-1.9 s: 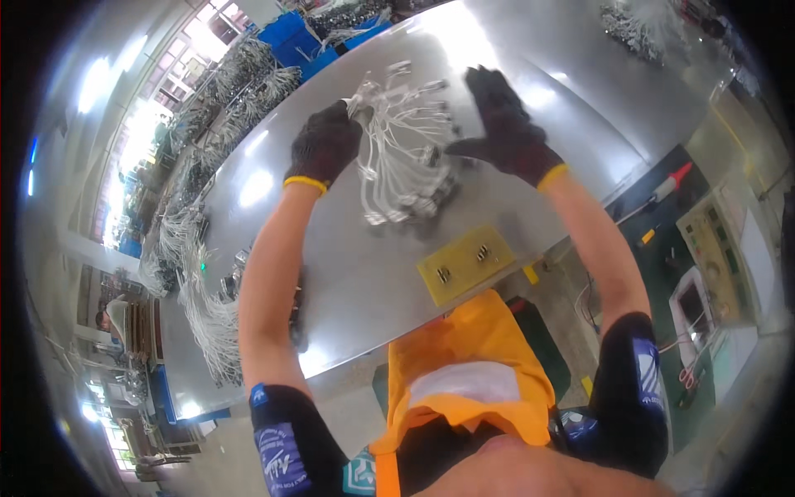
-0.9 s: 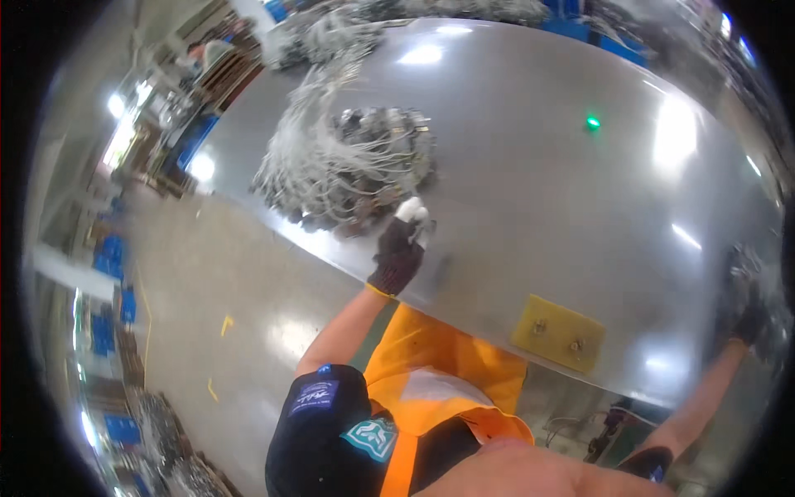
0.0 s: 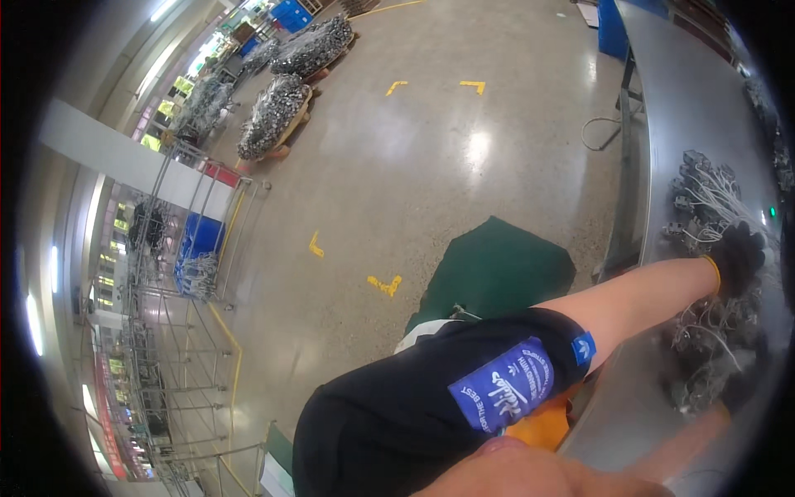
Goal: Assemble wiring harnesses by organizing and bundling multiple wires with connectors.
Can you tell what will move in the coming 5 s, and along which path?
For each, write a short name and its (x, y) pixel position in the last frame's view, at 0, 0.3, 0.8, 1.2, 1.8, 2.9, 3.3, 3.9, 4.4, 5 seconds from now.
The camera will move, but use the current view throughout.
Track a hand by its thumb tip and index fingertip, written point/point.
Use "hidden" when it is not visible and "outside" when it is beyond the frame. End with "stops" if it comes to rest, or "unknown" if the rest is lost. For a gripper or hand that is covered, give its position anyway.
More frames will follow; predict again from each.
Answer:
bundle of white wires with metal connectors: (708, 358) (699, 398) (657, 489) (709, 470) (641, 462) (642, 423) (631, 460) outside (619, 496) (629, 468)
left hand: (749, 279)/(755, 262) (750, 272)/(755, 253) (739, 310)/(757, 275) (635, 489)/outside (602, 480)/(602, 476) (559, 451)/(569, 451) (578, 488)/(578, 492) outside (611, 466)/(606, 477) (588, 462)/(588, 469)

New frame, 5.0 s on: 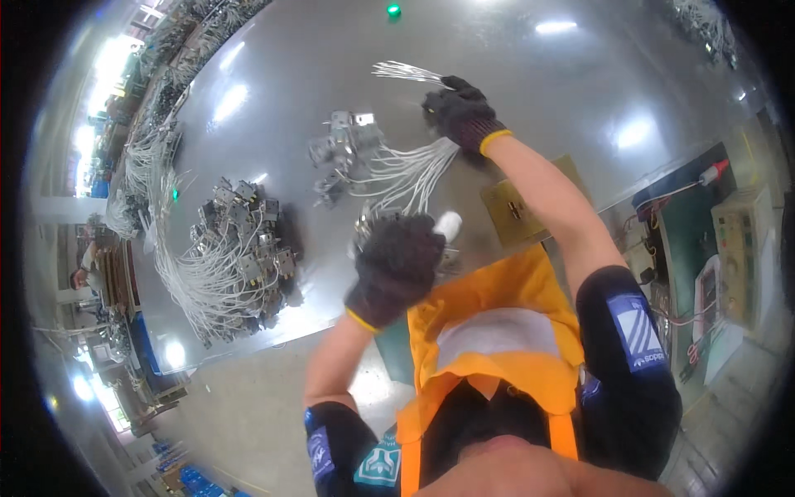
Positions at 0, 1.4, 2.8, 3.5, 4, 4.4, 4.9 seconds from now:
bundle of white wires with metal connectors: (397, 171) (415, 152) (407, 141) (424, 147) stops
small yellow and black screwdriver: (432, 109) (543, 210) (537, 205) (575, 180) (559, 211) (546, 215) (537, 219)
left hand: (425, 248)/(433, 233) (517, 208)/(498, 180) (454, 222)/(468, 192) (504, 221)/(488, 194) (521, 207)/(501, 183) (535, 213)/(521, 178) (536, 201)/(526, 177)
right hand: (428, 112)/(426, 105) (543, 224)/(535, 206) (508, 218)/(503, 202) (557, 186)/(554, 164) (562, 222)/(553, 201) (545, 224)/(538, 206) (549, 216)/(549, 211)

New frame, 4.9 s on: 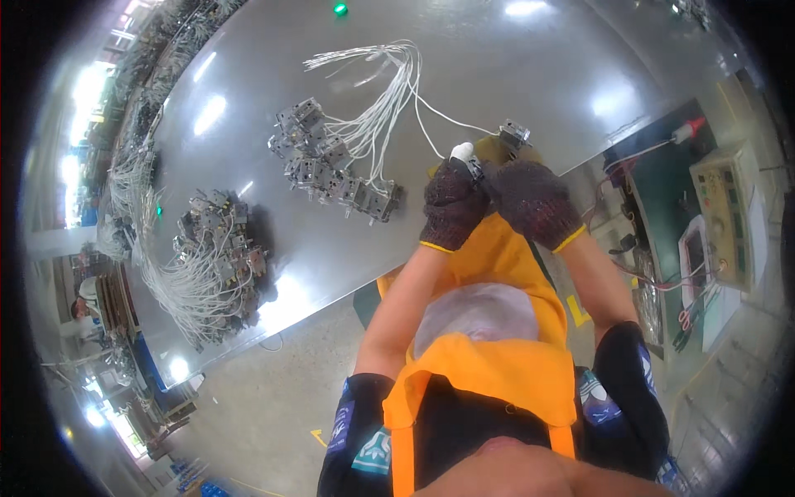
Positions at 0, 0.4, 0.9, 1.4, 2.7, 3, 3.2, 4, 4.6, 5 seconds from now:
bundle of white wires with metal connectors: (364, 134) (362, 131) (361, 132) (369, 125) (374, 124) (375, 120) (377, 123) (385, 134) (389, 122) (388, 123)
small yellow and black screwdriver: (483, 192) (477, 195) (471, 200) (512, 142) hidden (453, 239) (496, 182) (496, 181) (472, 218) (455, 242)
left hand: (485, 175)/(471, 151) (487, 175)/(475, 153) (366, 190)/(327, 178) (457, 196)/(440, 163) (487, 181)/(476, 155) (393, 198)/(410, 171) (426, 188)/(424, 158) (477, 187)/(453, 151) (484, 174)/(472, 146) (391, 196)/(392, 170)
right hand: (496, 187)/(497, 182) (497, 185)/(502, 184) (453, 227)/(445, 198) (498, 152)/(492, 130) (491, 192)/(492, 179) (452, 237)/(437, 205) (486, 189)/(479, 161) (500, 195)/(491, 173) (493, 187)/(494, 183) (458, 237)/(444, 197)

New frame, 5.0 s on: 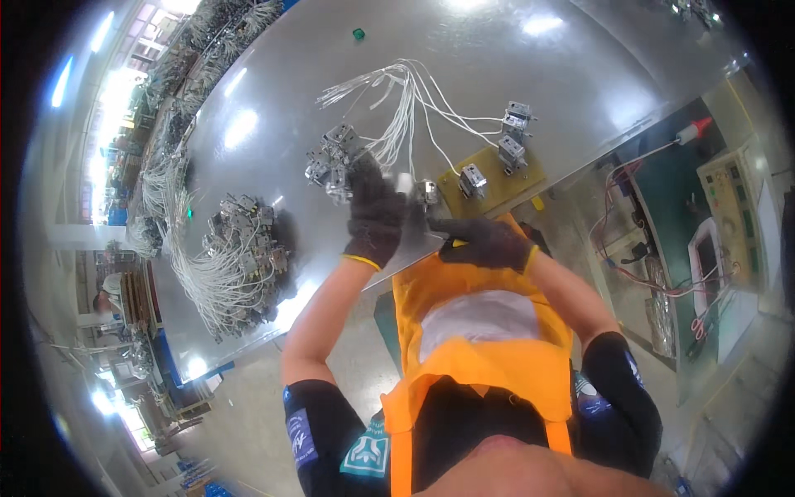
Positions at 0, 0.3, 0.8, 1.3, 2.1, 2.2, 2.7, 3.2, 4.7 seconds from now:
small yellow and black screwdriver: (456, 242) (481, 192) (448, 218) (507, 183) (519, 153) (504, 185) (483, 205) (463, 224) hidden
left hand: (401, 202)/(402, 179) (424, 202)/(429, 173) (447, 210)/(423, 170) (443, 182)/(439, 168) (481, 189)/(460, 166) (487, 189)/(463, 163) (490, 189)/(472, 159) (436, 215)/(433, 186) (495, 194)/(474, 162)
right hand: (457, 237)/(446, 202) (471, 202)/(466, 169) (436, 226)/(428, 213) (493, 194)/(480, 173) (512, 142)/(502, 126) (510, 181)/(499, 164) (492, 194)/(489, 182) (459, 215)/(454, 196) (493, 198)/(499, 196)

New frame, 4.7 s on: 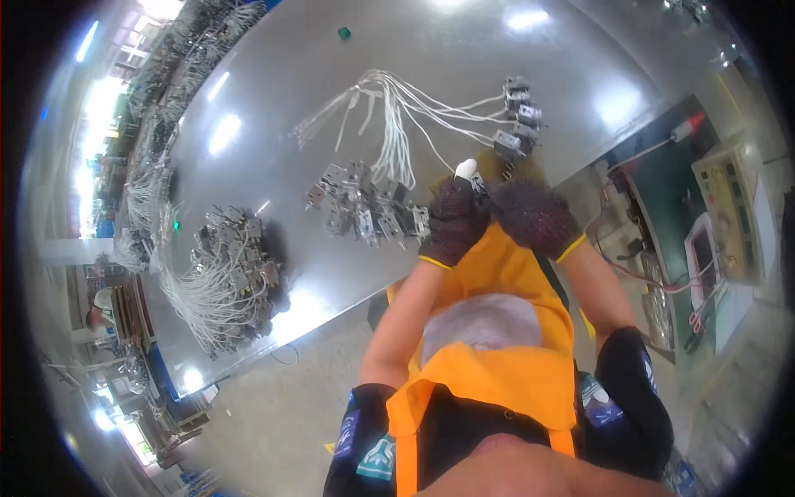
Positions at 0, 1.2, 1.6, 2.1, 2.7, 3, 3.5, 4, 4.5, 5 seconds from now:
bundle of white wires with metal connectors: (404, 143) (397, 143) (409, 142) (407, 144) (409, 141) (409, 142) (405, 138) (409, 135) (413, 130) (411, 125)
small yellow and black screwdriver: hidden (499, 192) (505, 173) (494, 198) (503, 200) (507, 202) (477, 197) (456, 191) (520, 167) (510, 181)
left hand: (493, 199)/(471, 166) (435, 222)/(433, 190) (476, 192)/(450, 165) (478, 193)/(463, 173) (488, 188)/(472, 170) (458, 224)/(463, 191) (428, 211)/(430, 177) (411, 210)/(399, 177) (456, 198)/(441, 177) (499, 188)/(470, 171)
right hand: (492, 203)/(497, 201) (483, 209)/(462, 186) (510, 176)/(496, 161) (496, 206)/(492, 193) (491, 196)/(497, 197) (486, 205)/(481, 188) (466, 209)/(464, 178) (434, 203)/(439, 182) (503, 173)/(497, 152) (509, 190)/(498, 179)

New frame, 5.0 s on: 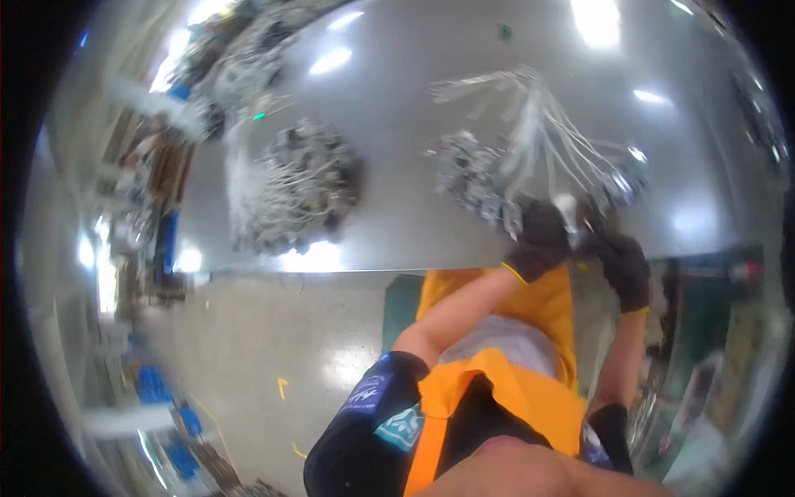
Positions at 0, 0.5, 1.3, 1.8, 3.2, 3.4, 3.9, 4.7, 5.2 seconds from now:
bundle of white wires with metal connectors: (537, 143) (536, 147) (536, 139) (546, 154) (546, 141) (550, 140) (555, 144) (550, 139) (567, 144)
small yellow and black screwdriver: (596, 236) (577, 234) (549, 231) (597, 231) (572, 229) (568, 232) (592, 220) (572, 232) (560, 239)
left hand: (581, 236)/(566, 209) (568, 231)/(566, 206) (512, 202)/(526, 178) (562, 229)/(546, 195) (543, 223)/(536, 192) (552, 225)/(545, 193) (562, 228)/(556, 195) (569, 224)/(562, 204) (508, 200)/(522, 195)
right hand: (593, 242)/(587, 229) (574, 240)/(579, 241) (536, 239)/(536, 226) (600, 230)/(593, 212) (563, 226)/(577, 196) (560, 234)/(559, 205) (591, 234)/(587, 208) (575, 237)/(576, 239) (541, 233)/(541, 219)

